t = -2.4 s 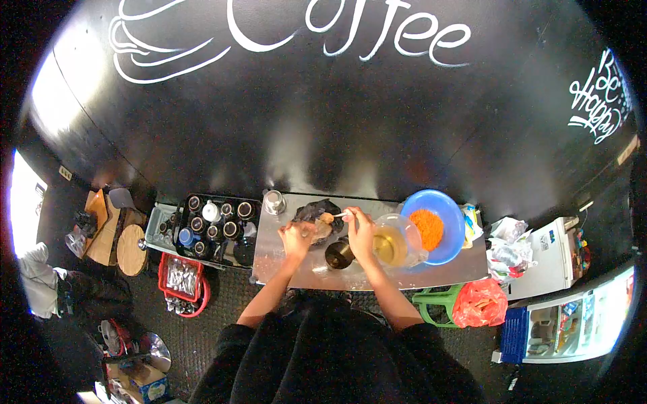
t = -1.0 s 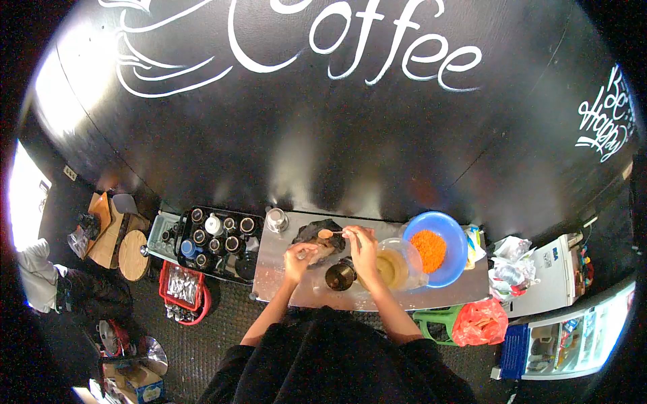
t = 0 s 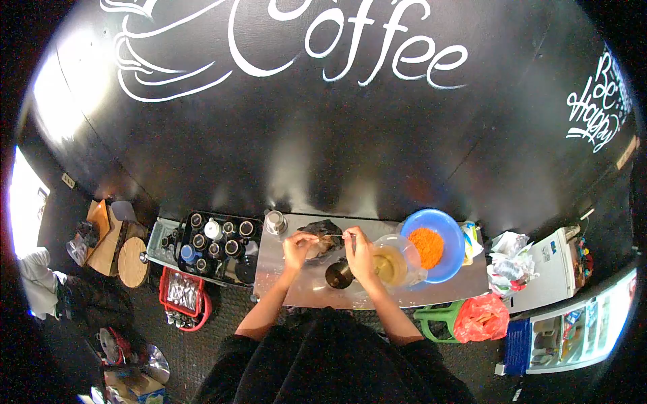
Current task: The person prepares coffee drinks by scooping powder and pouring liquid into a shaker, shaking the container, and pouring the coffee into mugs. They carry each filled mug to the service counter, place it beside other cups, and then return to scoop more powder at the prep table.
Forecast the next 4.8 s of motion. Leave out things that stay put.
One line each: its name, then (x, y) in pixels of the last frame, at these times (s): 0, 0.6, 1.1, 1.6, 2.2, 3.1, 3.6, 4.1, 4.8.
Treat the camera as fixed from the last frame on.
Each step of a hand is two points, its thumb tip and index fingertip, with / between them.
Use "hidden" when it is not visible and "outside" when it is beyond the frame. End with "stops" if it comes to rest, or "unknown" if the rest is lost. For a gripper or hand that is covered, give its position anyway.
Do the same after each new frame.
metal spoon: (334, 236) (335, 233) (335, 233) hidden hidden (329, 236) (334, 230) (340, 225) (352, 246)
left hand: (315, 240)/(314, 238) (318, 233)/(317, 230) (317, 235)/(320, 231) (318, 235)/(317, 233) (304, 249)/(301, 237) (302, 243)/(299, 241) (297, 241)/(294, 239) (290, 239)/(288, 237) (296, 249)/(286, 239)
right hand: (347, 233)/(348, 234) (346, 229)/(344, 228) (345, 229)/(345, 226) (339, 233)/(336, 231) (330, 236)/(328, 237) (332, 232)/(332, 232) (345, 222)/(342, 226) (360, 214)/(355, 218) (377, 240)/(372, 242)

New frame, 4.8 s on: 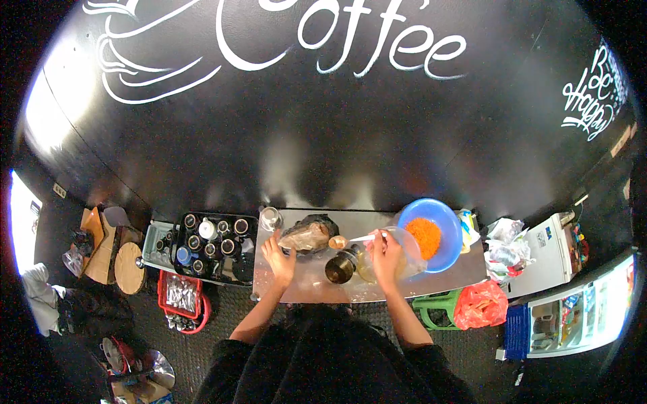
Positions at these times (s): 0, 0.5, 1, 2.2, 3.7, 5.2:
metal shaker cup: (339, 269) (339, 270) (337, 269) (298, 268) (348, 275) (347, 275)
clear plastic pitcher of yellow liquid: (395, 255) (395, 255) (395, 255) (395, 255) (398, 269) (397, 283)
metal spoon: (352, 240) (345, 275) (346, 274) (328, 257) hidden hidden
left hand: (294, 246)/(284, 237) (335, 292)/(330, 259) (344, 284)/(329, 258) (298, 287)/(292, 255) (356, 292)/(338, 269) (352, 292)/(338, 269)
right hand: (376, 233)/(371, 235) (353, 284)/(348, 280) (355, 279)/(351, 275) (324, 258)/(335, 256) (420, 271)/(420, 278) (409, 275)/(420, 282)

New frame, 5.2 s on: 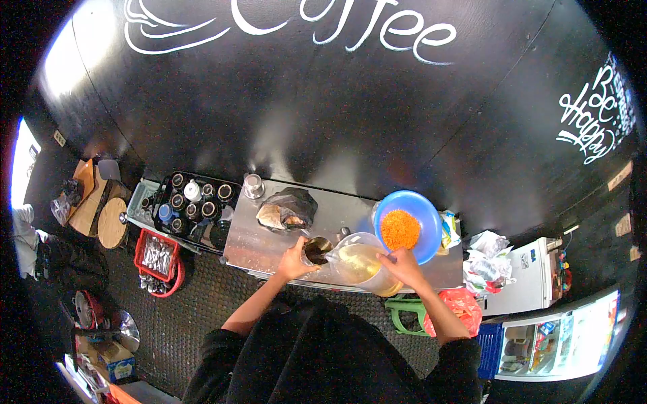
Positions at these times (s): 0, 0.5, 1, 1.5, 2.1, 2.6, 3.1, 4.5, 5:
metal shaker cup: (316, 250) (317, 251) (317, 251) (318, 251) (317, 251) (317, 251) (317, 251) (295, 236) (311, 255)
clear plastic pitcher of yellow liquid: (364, 263) (363, 263) (363, 264) (363, 264) (362, 265) (362, 265) (362, 267) (332, 212) (329, 207)
left hand: (319, 267)/(308, 242) (319, 268)/(309, 242) (319, 268)/(308, 243) (319, 268)/(308, 243) (319, 268)/(306, 244) (320, 268)/(306, 245) (319, 267)/(306, 243) (305, 254)/(291, 224) (322, 272)/(307, 242)
right hand: (378, 257)/(388, 267) (376, 257)/(392, 268) (375, 258)/(388, 269) (372, 260)/(389, 269) (370, 261)/(386, 269) (369, 260)/(386, 269) (372, 258)/(386, 270) (369, 229)/(356, 231) (354, 243)/(355, 227)

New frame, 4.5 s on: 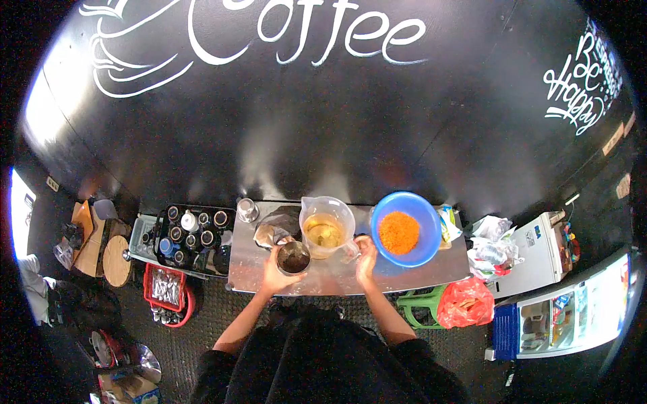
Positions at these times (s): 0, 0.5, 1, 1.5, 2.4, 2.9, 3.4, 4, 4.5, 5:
metal shaker cup: (293, 258) (311, 274) (329, 279) (360, 283) (364, 277) (360, 291) (317, 294) (321, 248) (317, 243) (296, 280)
domed metal shaker lid: hidden hidden (393, 265) (404, 276) (399, 254) (392, 266) (329, 282) (348, 232) (323, 228) (289, 236)
left hand: (305, 273)/(287, 246) (324, 289)/(305, 261) (341, 295)/(322, 267) (371, 301)/(360, 255) (377, 278)/(361, 241) (361, 292)/(357, 256) (326, 302)/(325, 266) (264, 300)/(255, 250) (201, 239)/(214, 233) (216, 240)/(229, 230)
right hand: (366, 238)/(353, 242) (354, 252)/(353, 236) (375, 267)/(385, 252) (364, 292)/(384, 244) (363, 268)/(384, 224) (367, 291)/(374, 230) (338, 295)/(337, 231) (351, 235)/(351, 218) (342, 240)/(341, 226) (320, 250)/(318, 234)

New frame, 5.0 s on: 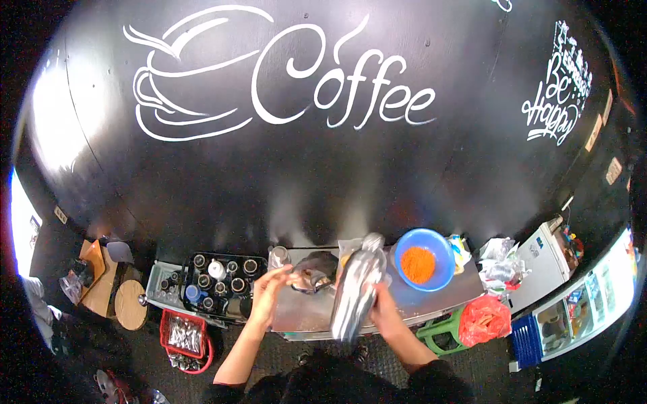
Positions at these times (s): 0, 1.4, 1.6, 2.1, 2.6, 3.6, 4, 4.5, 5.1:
metal shaker cup: (353, 305) (326, 291) (316, 289) (331, 300) (359, 264) (343, 304) (307, 299) (306, 312) (310, 315)
domed metal shaker lid: (368, 258) (332, 244) (318, 249) (338, 262) (395, 223) (351, 281) (307, 295) (306, 312) (310, 326)
left hand: (282, 277)/(291, 268) (317, 317)/(318, 270) (326, 306)/(316, 268) (343, 314)/(335, 284) (341, 327)/(304, 258) (311, 272)/(345, 289) (303, 281)/(318, 278) (311, 297)/(322, 299) (311, 299)/(323, 297)
right hand: (372, 276)/(367, 265) (322, 281)/(339, 235) (315, 287)/(327, 233) (328, 296)/(341, 244) (374, 242)/(387, 228) (336, 311)/(359, 266) (301, 318)/(296, 291) (298, 316)/(298, 312) (301, 336)/(301, 334)

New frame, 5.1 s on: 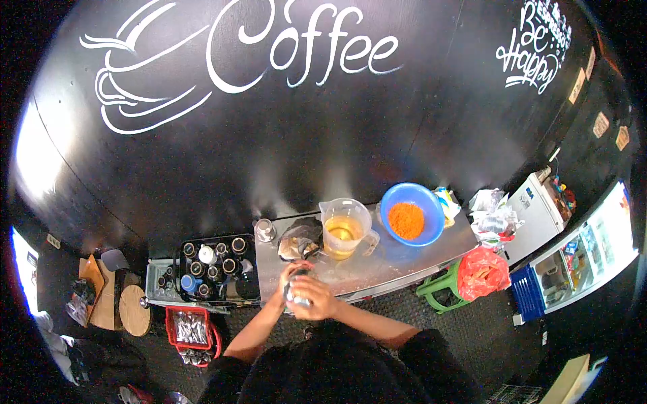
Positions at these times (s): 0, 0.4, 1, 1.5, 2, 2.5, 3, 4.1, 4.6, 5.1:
metal shaker cup: (297, 283) (287, 291) (289, 297) (292, 287) (292, 295) (294, 282) (301, 295) (304, 301) (296, 289) (314, 283)
domed metal shaker lid: (299, 295) (290, 292) (293, 301) (289, 309) (297, 298) (301, 307) (310, 300) (313, 302) (301, 301) (325, 277)
left hand: (297, 267)/(309, 263) (287, 270)/(298, 270) (283, 275)/(297, 276) (286, 267)/(300, 264) (286, 278)/(298, 277) (293, 257)/(306, 255) (301, 277)/(309, 278) (299, 284)/(310, 285) (289, 266)/(303, 266) (302, 269)/(317, 271)
right hand: (291, 306)/(289, 304) (283, 300)/(284, 289) (287, 311)/(282, 303) (282, 324)/(276, 317) (289, 313)/(287, 309) (288, 322)/(290, 332) (301, 308)/(302, 302) (307, 313)/(307, 307) (300, 316)/(297, 310) (313, 288)/(322, 265)

